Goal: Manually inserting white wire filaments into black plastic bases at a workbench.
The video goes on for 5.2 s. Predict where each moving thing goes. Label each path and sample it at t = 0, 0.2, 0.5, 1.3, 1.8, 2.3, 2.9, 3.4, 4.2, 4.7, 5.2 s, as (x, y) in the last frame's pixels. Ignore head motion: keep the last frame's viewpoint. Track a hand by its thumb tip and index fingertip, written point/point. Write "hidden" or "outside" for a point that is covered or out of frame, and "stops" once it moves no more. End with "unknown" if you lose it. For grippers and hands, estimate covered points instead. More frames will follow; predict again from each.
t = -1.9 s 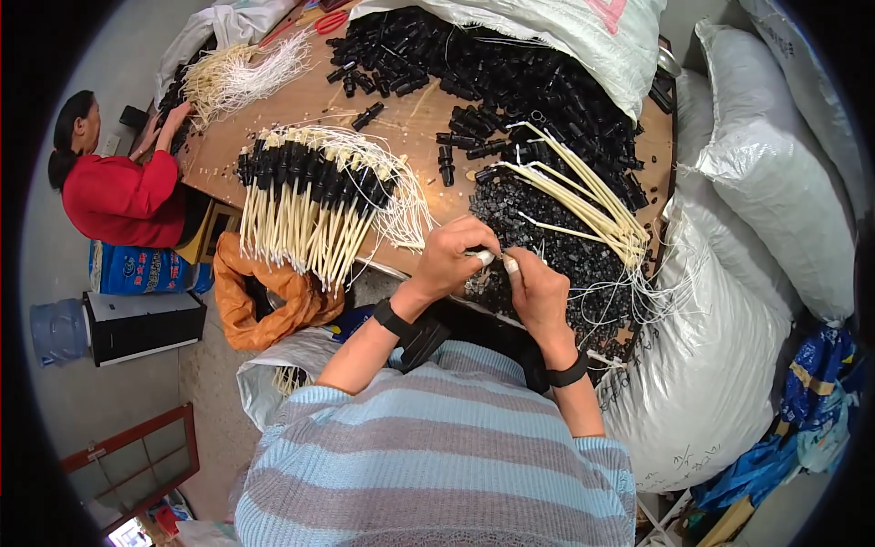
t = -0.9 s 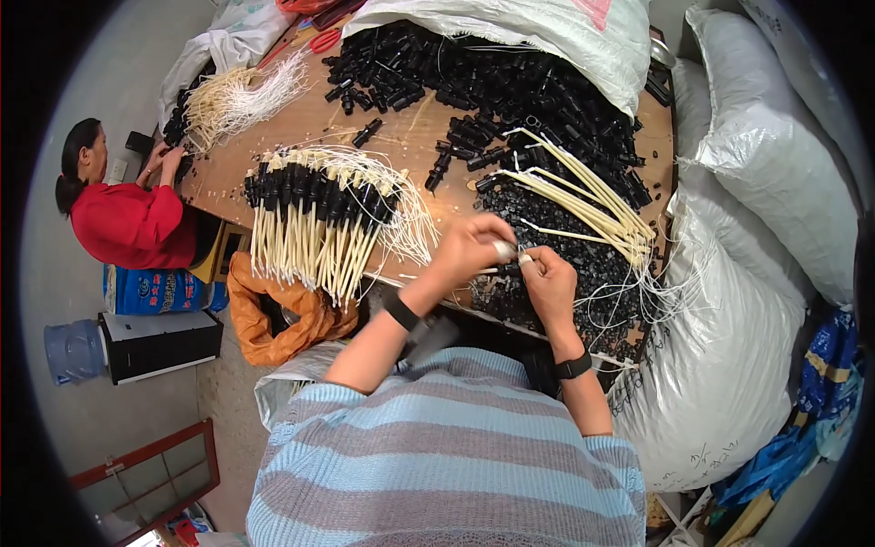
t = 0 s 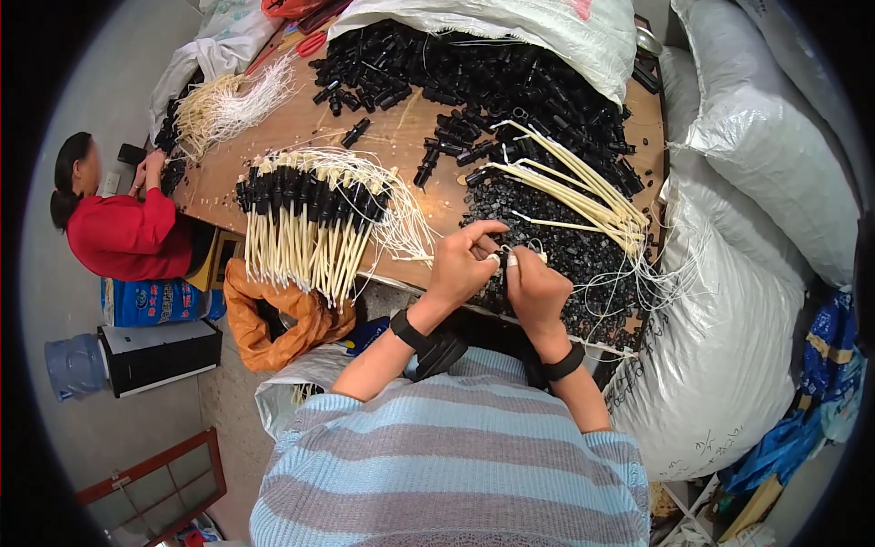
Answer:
cream wired rod fitted in black base: (502, 263) (496, 259) (485, 251) (494, 262) hidden hidden hidden hidden hidden hidden hidden
black plastic base: (427, 167) (427, 167) (427, 167) (427, 167) (427, 167) (445, 187) (462, 239) (477, 233) (476, 258) (471, 250) (484, 250)
cream rod with white wire: (571, 227) (571, 227) (571, 227) (571, 227) (571, 227) (547, 229) (532, 260) (491, 218) (467, 258) (459, 254) (481, 250)
left hand: (492, 256)/(504, 242) (489, 254)/(497, 245) (487, 252)/(490, 245) (490, 265)/(499, 248) (421, 201)/(422, 167) (436, 207)/(434, 195) (463, 233)/(479, 226) (482, 246)/(488, 240) (470, 263)/(488, 242) (466, 257)/(481, 239) (483, 265)/(494, 240)
right hand: (514, 257)/(513, 253) (512, 260)/(511, 253) (511, 268)/(511, 261) (504, 265)/(512, 258) (522, 263)/(527, 248) (565, 239)/(563, 227) (558, 276)/(561, 244) (500, 272)/(504, 260) (505, 264)/(504, 256) (518, 262)/(514, 251) (508, 270)/(505, 260)

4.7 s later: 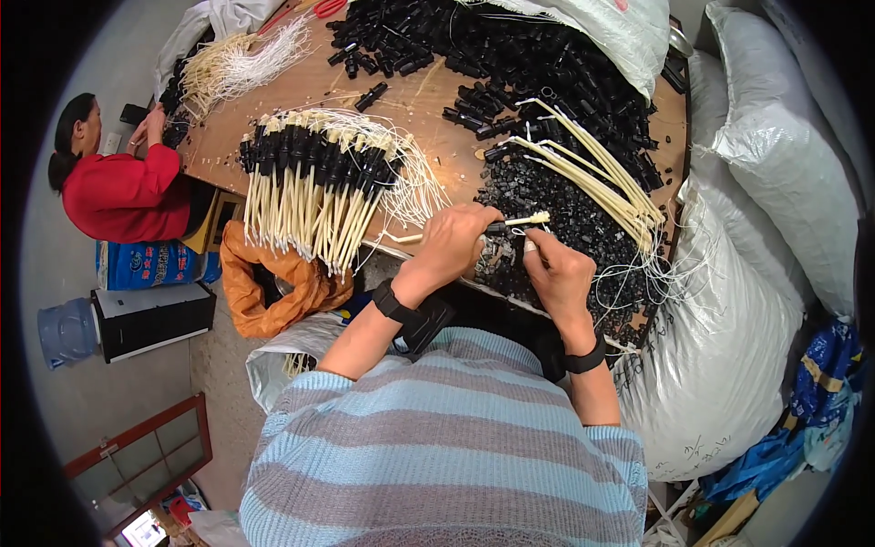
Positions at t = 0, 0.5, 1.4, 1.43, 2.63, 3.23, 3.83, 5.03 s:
black plastic base: (489, 227) (503, 228) (497, 243) (496, 241) (495, 251) (520, 254) (510, 241) (503, 233)
cream rod with white wire: (472, 230) (495, 228) (495, 245) (496, 243) (489, 250) (502, 254) (507, 236) (462, 236)
left hand: (478, 234)/(495, 217) (495, 244)/(508, 219) (492, 253)/(516, 224) (492, 249)/(515, 224) (486, 251)/(497, 246) (467, 200)/(482, 191) (505, 234)/(516, 222) (482, 239)/(490, 222)
right hand: (531, 244)/(529, 232) (520, 252)/(519, 241) (516, 254)/(514, 243) (516, 254)/(515, 243) (510, 254)/(509, 242) (533, 250)/(531, 244) (524, 243)/(523, 233) (520, 243)/(526, 231)

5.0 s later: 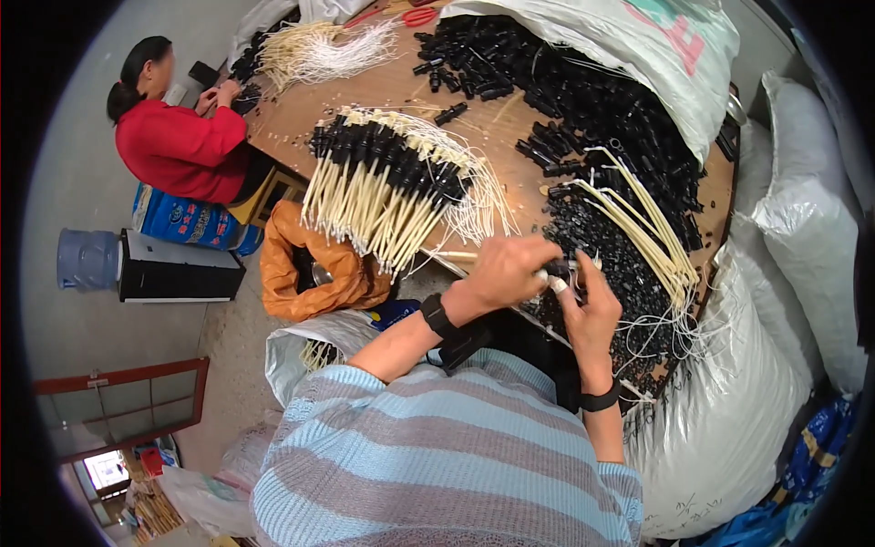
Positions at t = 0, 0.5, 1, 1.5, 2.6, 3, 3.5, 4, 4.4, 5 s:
black plastic base: (561, 190) (561, 190) (546, 184) (531, 217) (549, 252) (544, 261) (542, 272) (548, 282) (548, 278) (553, 301)
cream rod with white wire: hidden hidden (627, 231) (577, 271) (532, 262) (505, 258) (507, 267) (510, 274) (522, 270) (528, 299)
left hand: (536, 268)/(546, 253) (521, 189)/(534, 162) (531, 193)/(546, 177) (519, 220)/(545, 213) (547, 264)/(555, 254) (526, 267)/(548, 250) (527, 274)/(551, 261) (533, 283)/(562, 265) (544, 275)/(556, 268) (484, 237)/(499, 223)
right hand: (569, 278)/(576, 267) (593, 269)/(602, 256) (650, 259)/(654, 253) (596, 297)/(596, 281) (552, 300)/(556, 275) (573, 284)/(573, 275) (568, 292)/(566, 279) (559, 294)/(560, 273) (562, 292)/(562, 273) (573, 297)/(571, 293)

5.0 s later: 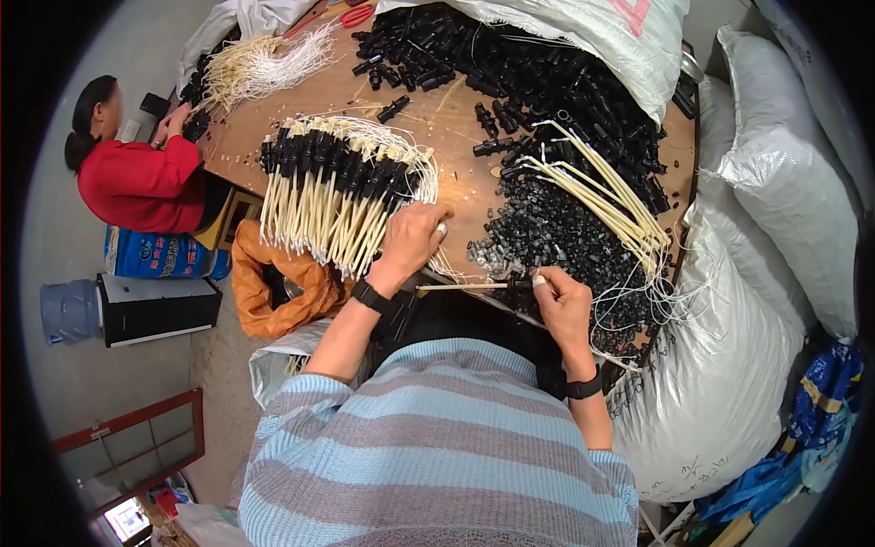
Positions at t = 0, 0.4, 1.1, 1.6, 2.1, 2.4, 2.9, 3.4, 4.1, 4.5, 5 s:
black plastic base: (518, 284) (521, 271) (525, 260) (526, 252) (521, 256) (515, 254) (427, 187) hidden hidden hidden hidden
cream rod with white wire: (492, 286) (497, 272) (484, 255) (504, 250) (504, 255) (474, 256) (398, 208) hidden hidden hidden hidden
black plastic base: (489, 148) (489, 148) (489, 148) (489, 148) (489, 148) (489, 148) (489, 148) (504, 143) (479, 187) (472, 189) (514, 240)
cream rod with white wire: hidden hidden hidden hidden hidden hidden hidden hidden (550, 207) (539, 225) (532, 244)
left hand: (439, 230)/(453, 214) (474, 222)/(486, 208) (533, 261)/(548, 253) (518, 247)/(530, 239) (519, 261)/(537, 242) (510, 261)/(526, 244) (422, 190)/(426, 177) (482, 155)/(500, 139) (477, 197)/(488, 172) (468, 203)/(490, 182) (516, 256)/(536, 232)
right hand: (537, 278)/(535, 274) (539, 264)/(536, 264) (536, 256)/(529, 245) (537, 252)/(537, 247) (555, 256)/(549, 249) (538, 272)/(533, 251) (542, 229)/(544, 220) (584, 224)/(590, 214) (596, 233)/(596, 222) (583, 270)/(582, 260) (565, 253)/(563, 217)

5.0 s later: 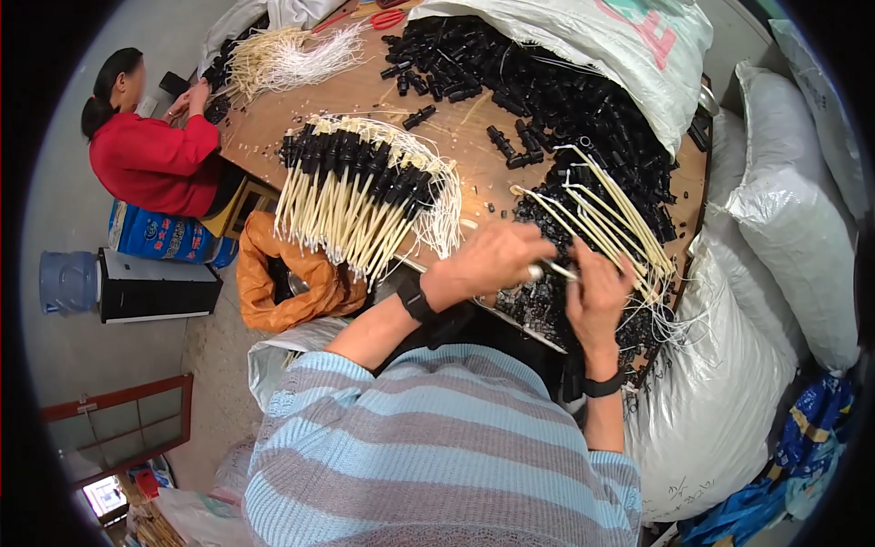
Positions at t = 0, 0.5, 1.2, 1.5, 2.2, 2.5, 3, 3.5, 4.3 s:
black plastic base: (530, 257) (523, 241) (522, 265) (522, 273) (525, 269) (527, 281) (540, 278) (535, 270) (529, 270)
cream rod with white wire: (547, 263) (521, 241) (501, 262) (501, 271) (509, 266) (506, 280) (510, 267) (517, 263) (497, 270)
left hand: (530, 273)/(552, 251) (515, 249)/(525, 245) (503, 262)/(527, 250) (512, 276)/(538, 258) (518, 266)/(524, 262) (496, 226)/(508, 215) (539, 270)/(554, 262) (529, 265)/(537, 256) (525, 278)/(542, 262)
right hand: (577, 274)/(580, 239) (548, 282)/(550, 272) (543, 274)/(543, 266) (533, 279)/(534, 268) (534, 276)/(534, 266) (541, 278)/(540, 270) (550, 270)/(547, 266) (547, 273)/(547, 264) (558, 292)/(553, 266)

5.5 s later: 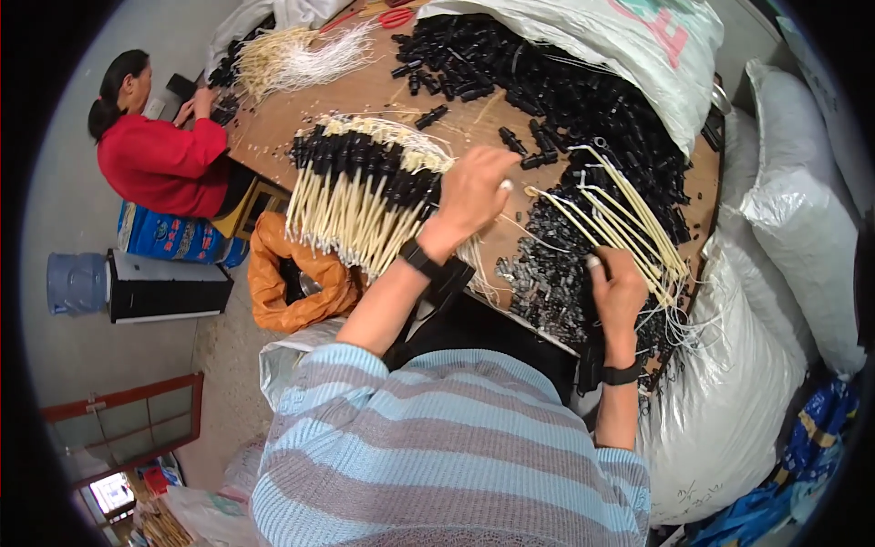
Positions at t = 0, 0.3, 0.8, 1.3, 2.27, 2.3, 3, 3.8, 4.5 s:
black plastic base: (539, 160) (537, 169) (539, 187) (533, 213) (535, 251) (532, 250) (536, 283) (523, 305) (528, 296)
cream rod with white wire: hidden (585, 228) (589, 232) (577, 253) (520, 257) (509, 255) (506, 274) (507, 310) (510, 291)
left hand: (501, 174)/(514, 154) (527, 177)/(521, 169) (521, 195)/(535, 175) (524, 222)/(546, 207) (525, 263)/(538, 248) (522, 260)/(538, 244) (525, 281)/(547, 268) (512, 240)/(533, 224) (523, 287)/(529, 286)
right hand: (594, 263)/(600, 251) (621, 269)/(625, 261) (609, 269)/(613, 265) (602, 293)/(604, 283) (554, 284)/(558, 276) (556, 284)/(559, 275) (552, 284)/(550, 272) (547, 281)/(545, 273) (537, 292)/(534, 287)

